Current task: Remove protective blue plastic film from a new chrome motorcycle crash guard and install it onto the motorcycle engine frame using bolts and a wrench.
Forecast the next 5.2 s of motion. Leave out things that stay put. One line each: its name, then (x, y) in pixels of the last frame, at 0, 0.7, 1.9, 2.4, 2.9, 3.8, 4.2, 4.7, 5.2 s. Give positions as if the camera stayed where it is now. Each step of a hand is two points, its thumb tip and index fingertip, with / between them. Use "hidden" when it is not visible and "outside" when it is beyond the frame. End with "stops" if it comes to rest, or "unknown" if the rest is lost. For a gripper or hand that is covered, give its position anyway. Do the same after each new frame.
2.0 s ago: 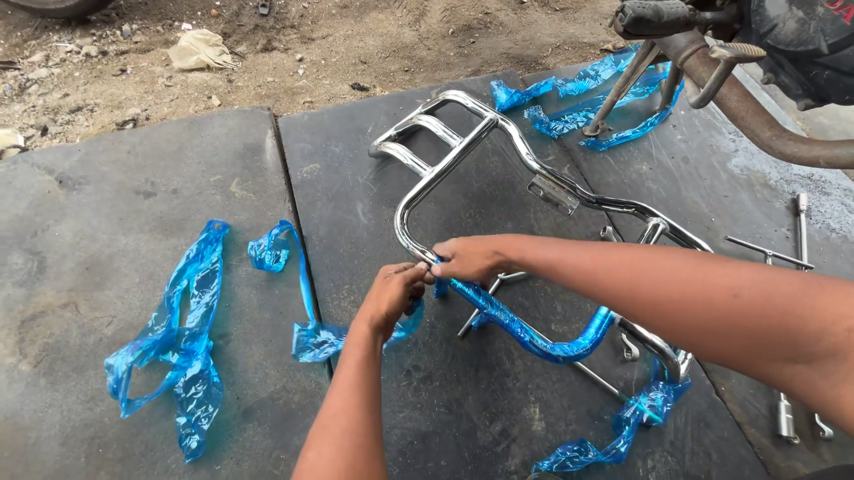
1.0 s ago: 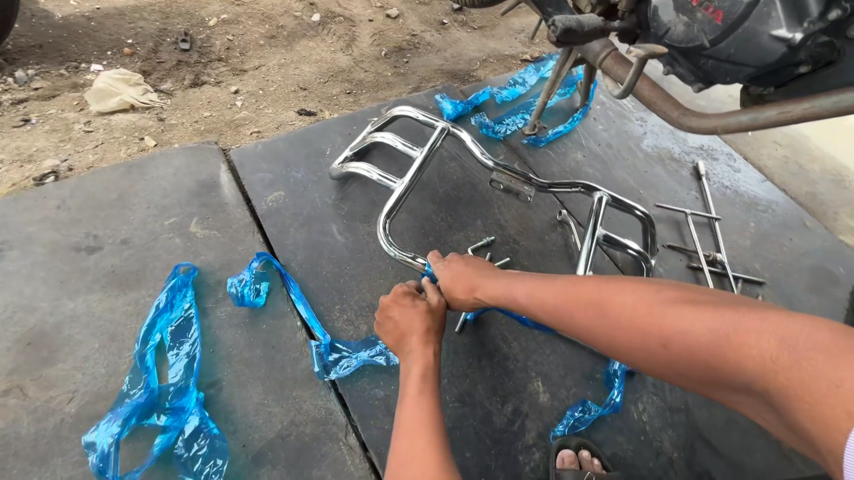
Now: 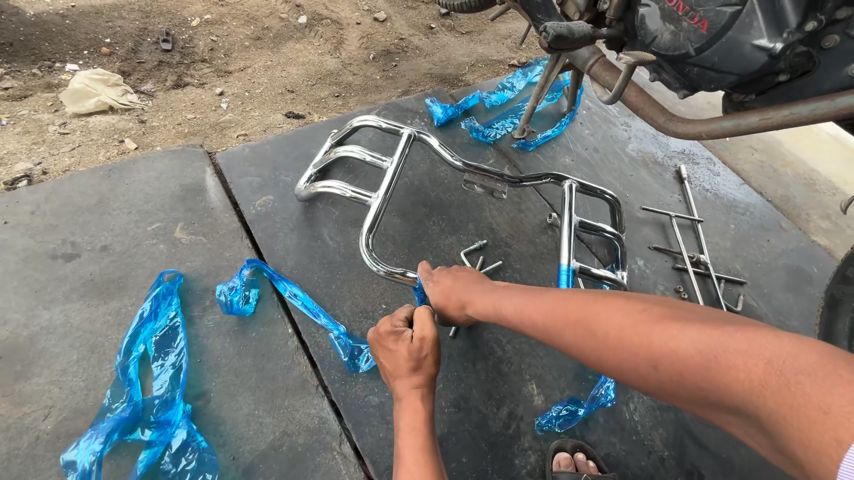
chrome crash guard: (483, 173) (473, 170) (501, 162) (503, 161) (506, 161) (506, 162) (495, 160) (501, 165) (499, 159)
narrow blue plastic film strip: (307, 307) (316, 294) (249, 354) stops
long blue plastic film wrap: (566, 276) (557, 271) (495, 283) (495, 280) (497, 282) (496, 285) (485, 285) stops
left hand: (416, 309)/(417, 328) (420, 319)/(425, 339) (399, 254)/(419, 257) (447, 274)/(433, 261) (407, 265)/(412, 276) (435, 290)/(429, 292) (396, 266)/(402, 265) (384, 290)/(371, 267) (436, 287)/(424, 272)
right hand: (437, 302)/(434, 276) (443, 306)/(431, 278) (429, 236)/(444, 259) (427, 237)/(440, 274) (434, 242)/(446, 257) (453, 251)/(424, 234) (433, 242)/(435, 254) (449, 268)/(441, 266) (421, 266)/(434, 270)

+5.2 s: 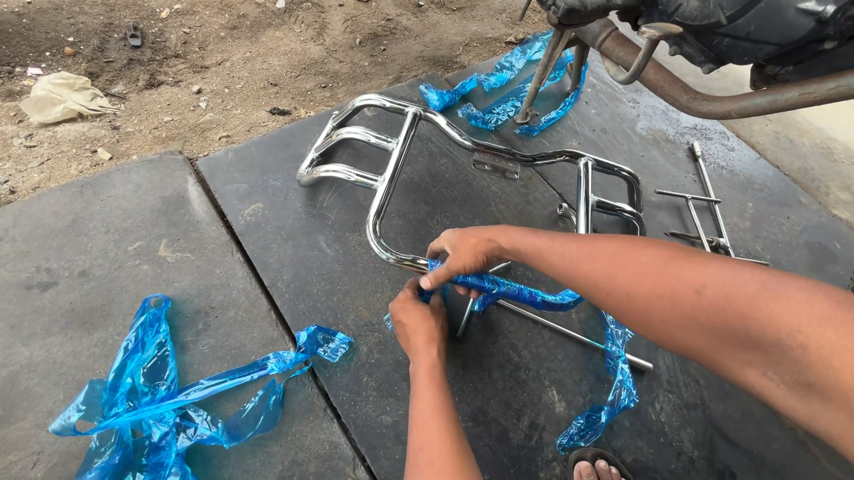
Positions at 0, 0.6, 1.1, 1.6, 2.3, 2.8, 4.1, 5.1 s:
chrome crash guard: (495, 153) (516, 153) (508, 160) (505, 161) (506, 165) stops
long blue plastic film wrap: (491, 285) (504, 257) (496, 275) (490, 274) (490, 283) (488, 284) (519, 318) (476, 298)
left hand: (437, 292)/(425, 277) (418, 285)/(414, 287) (397, 254)/(444, 262) (409, 300)/(411, 302) (430, 305)/(433, 289) (446, 288)/(424, 299) (354, 280)/(358, 278) (449, 280)/(458, 276)
right hand: (417, 273)/(434, 275) (420, 232)/(441, 251) (428, 224)/(424, 230) (423, 235)/(427, 231) (424, 248)/(426, 241) (420, 253)/(427, 246) (448, 375)/(456, 353) (473, 277)/(426, 264)

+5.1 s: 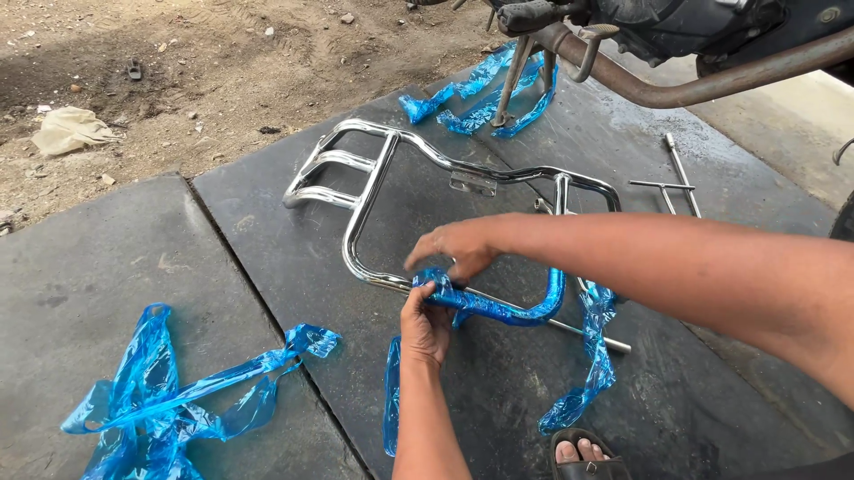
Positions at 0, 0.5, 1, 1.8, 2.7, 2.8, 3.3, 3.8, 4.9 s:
long blue plastic film wrap: (460, 300) (452, 284) (454, 285) (453, 295) (427, 289) (413, 278) (424, 270) (432, 329) (407, 335)
left hand: (430, 284)/(440, 280) (423, 262)/(433, 292) (429, 292)/(429, 299) (417, 269)/(434, 288) (369, 294)/(371, 289) (361, 273)/(358, 259) (350, 274)/(363, 280) (404, 297)/(413, 306) (449, 301)/(439, 293)
right hand: (452, 279)/(407, 270) (446, 368)/(436, 348) (438, 248)/(438, 247) (477, 388)/(498, 374) (466, 269)/(429, 235) (448, 290)/(420, 248) (410, 264)/(402, 252) outside (432, 302)/(446, 289)

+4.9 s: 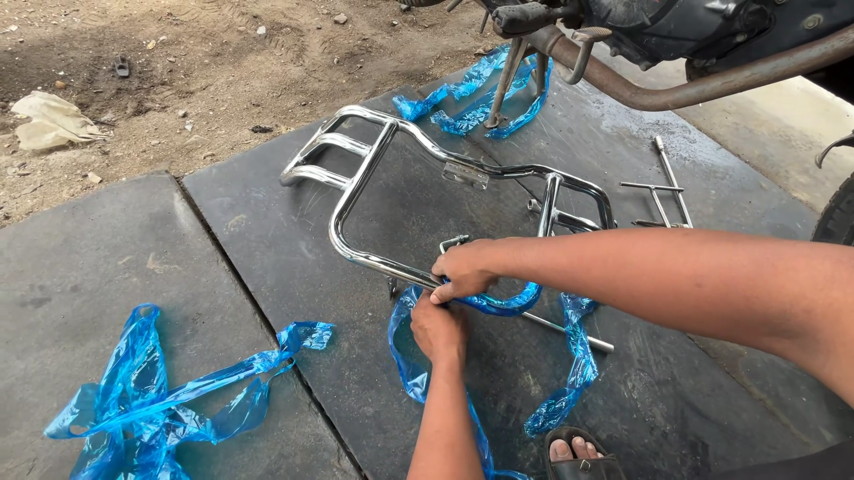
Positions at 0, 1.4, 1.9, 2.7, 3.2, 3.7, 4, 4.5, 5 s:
chrome crash guard: (467, 164) (485, 151) (482, 148) (479, 152) (476, 164) (476, 162) (476, 164) (480, 167) (473, 173)
long blue plastic film wrap: (407, 333) (395, 312) (458, 340) (438, 339) (474, 336) (507, 309) (526, 308) (480, 333) (493, 353)
left hand: (451, 300)/(440, 291) (331, 285)/(329, 279) (462, 300)/(458, 279) (396, 279)/(409, 285) (485, 326)/(473, 315) (435, 286)/(439, 308) (481, 332)/(469, 328) (460, 308)/(459, 322) (448, 297)/(456, 315)
right hand: (434, 301)/(448, 288) (472, 269)/(456, 265) (474, 263)/(453, 242) (471, 268)/(443, 255) (479, 273)/(471, 271) (497, 436)/(501, 414) (510, 475)/(507, 460) (488, 334)/(490, 301) (492, 325)/(486, 304)

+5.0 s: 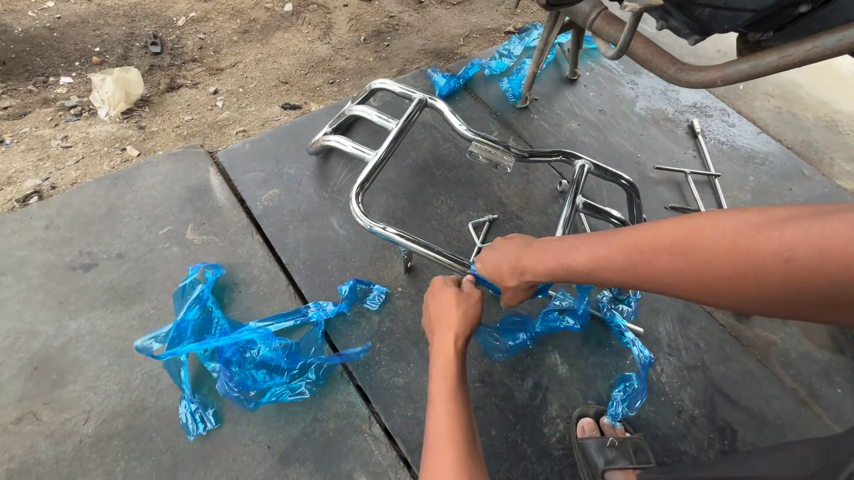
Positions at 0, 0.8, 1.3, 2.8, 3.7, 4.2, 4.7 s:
chrome crash guard: (491, 147) (522, 110) (506, 126) (487, 127) (490, 128) (494, 124) (482, 128)
long blue plastic film wrap: (514, 331) (502, 240) (517, 264) (505, 264) (499, 286) (508, 270) (505, 258)
left hand: (467, 275)/(475, 293) (367, 298)/(354, 287) (483, 264)/(491, 254) (474, 264)/(478, 266) (453, 270)/(448, 269) (441, 257)/(456, 256) (512, 279)/(513, 276)
right hand: (512, 303)/(506, 282) (539, 235)/(529, 220) (504, 260)/(495, 253) (477, 257)/(474, 244) (461, 258)/(468, 247) (509, 262)/(505, 257) (524, 253)/(538, 249)

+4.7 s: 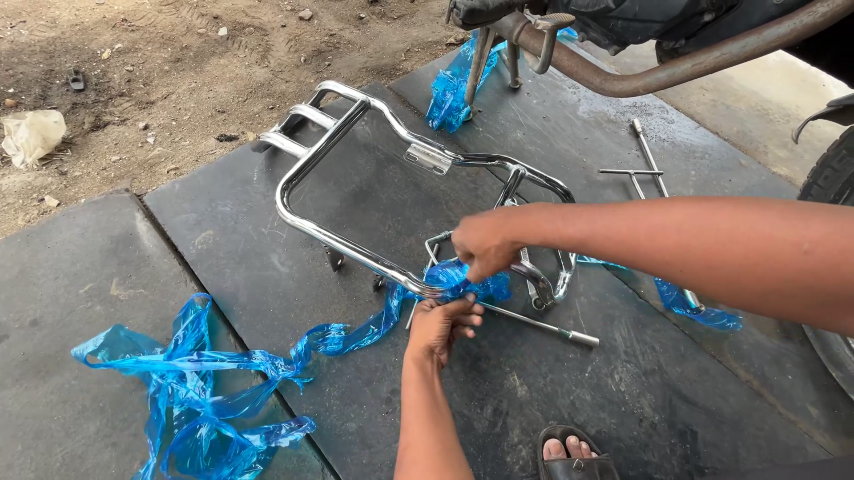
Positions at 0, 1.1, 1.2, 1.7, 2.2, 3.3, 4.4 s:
long blue plastic film wrap: (460, 281) (452, 282) (454, 286) (472, 288) (469, 266) (498, 307) (545, 343)
left hand: (471, 300)/(473, 296) (409, 285)/(407, 298) (409, 284)/(411, 293) (422, 307)/(421, 305) (435, 299)/(438, 277) (489, 301)/(488, 299) (451, 293)/(450, 290)
right hand: (478, 276)/(492, 270) (438, 263)/(442, 245) (438, 275)/(434, 248) (532, 351)/(504, 337) (540, 386)/(543, 389) (575, 467)/(559, 453) (654, 398)/(655, 390)

